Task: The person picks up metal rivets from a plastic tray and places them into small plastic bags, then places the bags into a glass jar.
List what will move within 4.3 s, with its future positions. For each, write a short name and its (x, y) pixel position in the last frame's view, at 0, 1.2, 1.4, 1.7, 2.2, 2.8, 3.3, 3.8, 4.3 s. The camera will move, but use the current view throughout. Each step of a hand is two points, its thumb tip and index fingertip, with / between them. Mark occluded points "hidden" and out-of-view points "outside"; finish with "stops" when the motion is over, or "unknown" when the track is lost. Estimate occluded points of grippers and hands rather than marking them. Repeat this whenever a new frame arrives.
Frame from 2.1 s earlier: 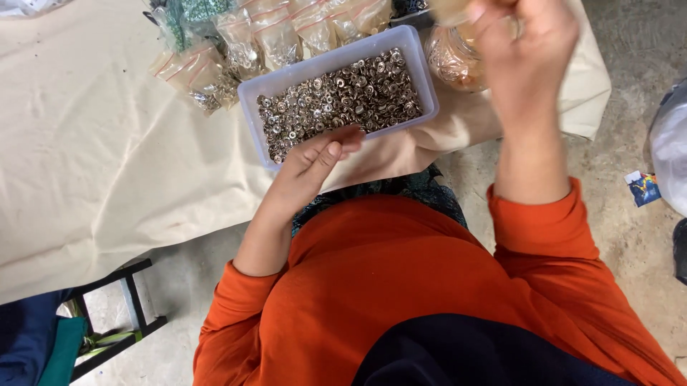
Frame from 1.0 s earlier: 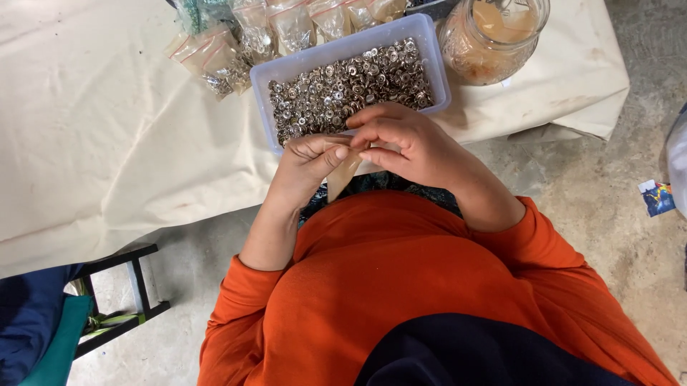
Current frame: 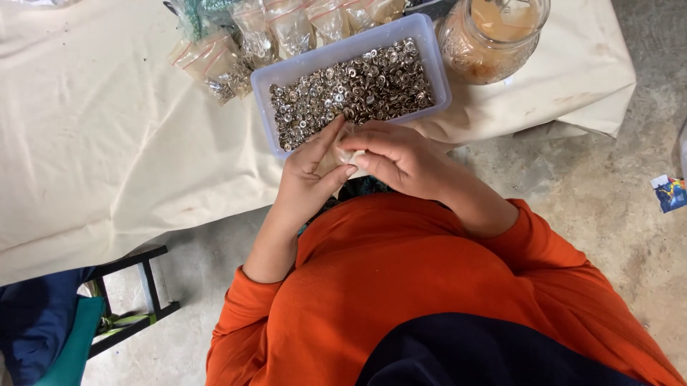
small plastic zip bag: (346, 153) hidden hidden (334, 195) (270, 186) (286, 94) (310, 88) stops
left hand: (359, 168)/(342, 117) (352, 213)/(371, 180) (355, 214)/(373, 180) (346, 207)/(358, 178) (266, 205)/(285, 159) (303, 106)/(286, 70) (326, 100)/(309, 64) (326, 100)/(311, 65) (326, 100)/(313, 68)
right hand: (355, 150)/(340, 144) (354, 219)/(375, 213) (357, 222)/(362, 214) (347, 205)/(336, 198) (296, 136)/(289, 151) (353, 88)/(343, 82) (345, 61)/(343, 60) (325, 70)/(317, 65) (322, 73)/(312, 71)

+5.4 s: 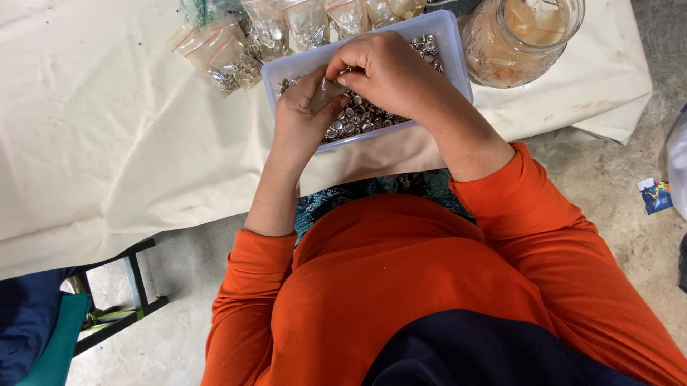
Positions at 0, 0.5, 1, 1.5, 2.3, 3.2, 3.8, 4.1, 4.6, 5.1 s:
left hand: (345, 100)/(335, 67) (344, 100)/(335, 67) (344, 101)/(336, 83) (343, 100)/(332, 64) (345, 102)/(334, 68) (343, 102)/(334, 71) (344, 101)/(335, 69) (344, 101)/(336, 68) (345, 100)/(335, 70) (340, 96)/(329, 64)
right hand: (340, 78)/(330, 78) (344, 78)/(333, 76) (342, 86)/(327, 80) (386, 108)/(375, 84) (368, 61)/(357, 53) (345, 74)/(327, 69) (342, 70)/(332, 66) (346, 70)/(334, 71) (359, 46)/(310, 23) (382, 106)/(373, 91)

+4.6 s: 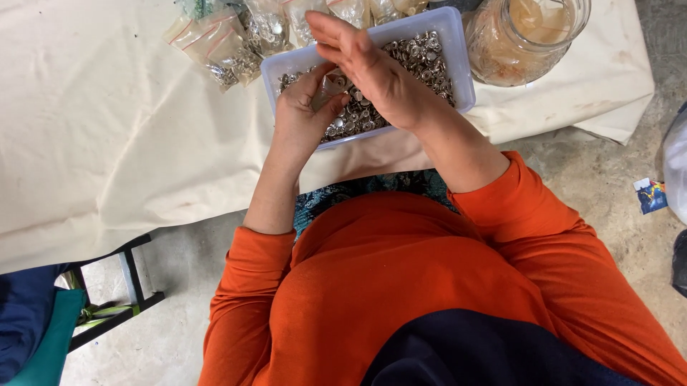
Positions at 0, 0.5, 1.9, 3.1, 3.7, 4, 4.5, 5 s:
small plastic zip bag: (330, 88) (327, 84) (328, 88) (327, 86) (328, 86) (327, 86) (325, 89) (307, 72)
left hand: (346, 97)/(336, 66) (341, 93)/(331, 60) (344, 97)/(332, 61) (343, 94)/(332, 59) (344, 94)/(333, 60) (344, 96)/(332, 61) (343, 96)/(331, 61) (320, 83)/(303, 48)
right hand: (365, 42)/(313, 18) (383, 103)/(374, 88) (340, 73)/(334, 65) (348, 75)/(345, 65) (347, 71)/(343, 66) (347, 68)/(342, 68) (341, 75)/(326, 69) (371, 111)/(355, 82)

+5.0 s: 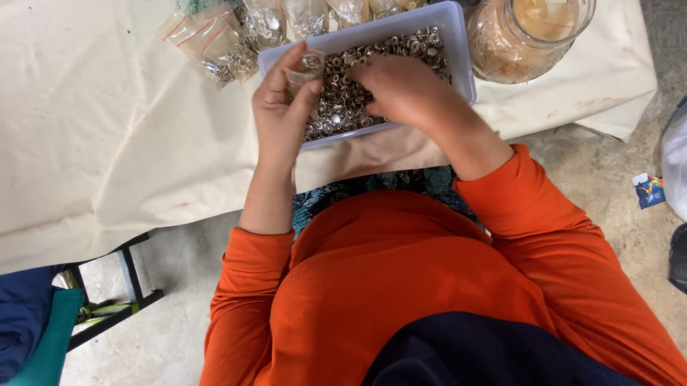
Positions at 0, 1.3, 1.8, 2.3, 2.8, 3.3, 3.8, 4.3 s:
small plastic zip bag: (306, 71) (324, 86) (336, 76) (350, 129) (223, 66) (252, 32) stops
left hand: (320, 82)/(302, 46) (335, 96)/(324, 49) (345, 103)/(348, 94) (349, 131)/(356, 131) (224, 77)/(236, 76) (263, 53)/(271, 48) (242, 45)/(228, 9) (273, 80)/(257, 46)
right hand: (371, 110)/(355, 80) (350, 87)/(338, 82) (332, 75)/(324, 25) (352, 132)/(357, 122) (432, 156)/(426, 150) (450, 169)/(439, 161) (497, 115)/(499, 107) (583, 5)/(585, 23)

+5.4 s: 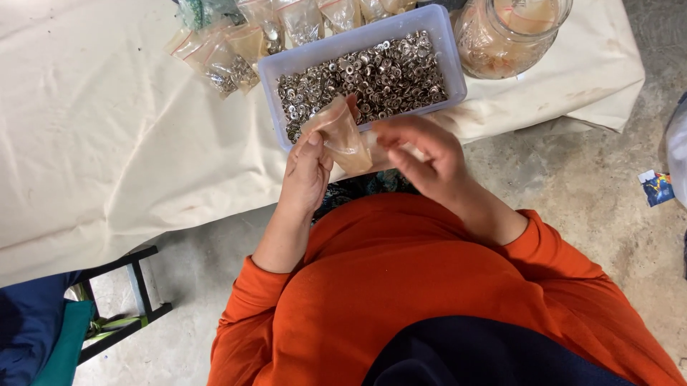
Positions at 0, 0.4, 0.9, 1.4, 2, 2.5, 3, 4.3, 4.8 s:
small plastic zip bag: (340, 136) (340, 133) (341, 135) (355, 139) (369, 179) (369, 204) (333, 200) (330, 82) (328, 83)
left hand: (318, 134)/(337, 104) (317, 135)/(333, 105) (313, 130)/(331, 97) (346, 133)/(360, 112) (377, 189)/(382, 163) (376, 218)/(393, 190) (330, 205)/(347, 178) (343, 90)/(332, 57) (341, 91)/(330, 60)
right hand: (387, 158)/(373, 135) (375, 138)/(365, 138) (376, 137)/(366, 145) (401, 117)/(394, 115) (375, 198)/(370, 189) (374, 224)/(388, 225) (343, 110)/(333, 104) (352, 65)/(342, 59) (345, 65)/(330, 57)

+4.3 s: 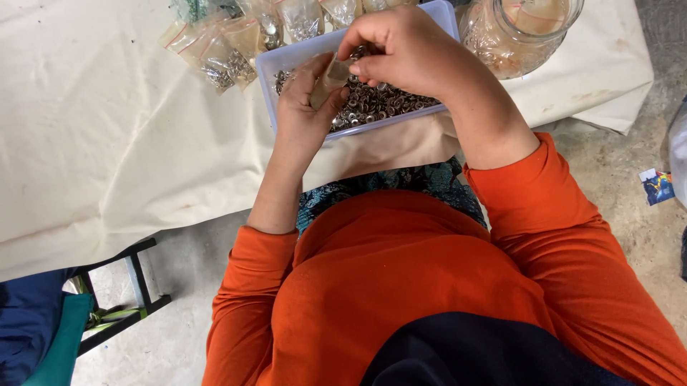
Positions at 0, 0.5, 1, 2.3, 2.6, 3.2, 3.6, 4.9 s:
handful of metal rivets: hidden hidden hidden (385, 73) (377, 55) (344, 54) (340, 46) hidden
right hand: (354, 66)/(344, 60) (347, 66)/(331, 58) (348, 67)/(338, 68) (379, 66)/(378, 64) (374, 48)/(371, 48) (341, 52)/(337, 50) (339, 48)/(333, 45) (337, 58)/(329, 59)

